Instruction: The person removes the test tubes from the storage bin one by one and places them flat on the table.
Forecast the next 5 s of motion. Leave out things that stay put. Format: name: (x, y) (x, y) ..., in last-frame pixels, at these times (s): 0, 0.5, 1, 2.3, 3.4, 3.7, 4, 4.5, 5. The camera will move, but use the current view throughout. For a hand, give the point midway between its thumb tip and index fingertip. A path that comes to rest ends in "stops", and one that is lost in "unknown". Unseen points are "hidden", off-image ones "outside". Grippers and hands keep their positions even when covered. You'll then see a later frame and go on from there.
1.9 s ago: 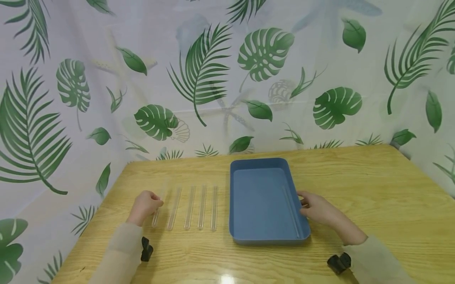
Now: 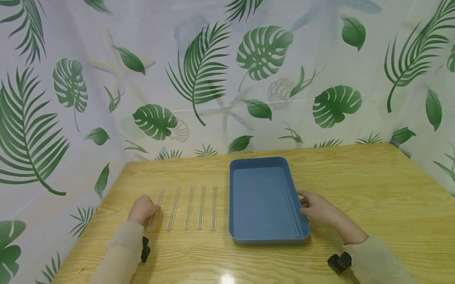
clear glass test tube: (291, 211) (291, 211) (291, 211) (291, 211) (291, 211) (291, 211) (296, 213) (294, 211) (275, 203)
left hand: (169, 207) (168, 208) (168, 203) (277, 196) (293, 200) (294, 200) (297, 203) (298, 202) (280, 193)

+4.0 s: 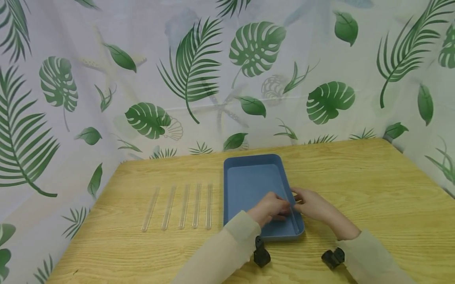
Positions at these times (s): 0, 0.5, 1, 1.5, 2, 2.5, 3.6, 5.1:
clear glass test tube: (291, 209) (289, 207) (269, 200) (224, 194) (178, 196) (145, 201) (135, 208) hidden
left hand: (292, 200) (292, 198) (274, 190) (234, 184) (192, 187) (161, 192) (150, 202) unknown

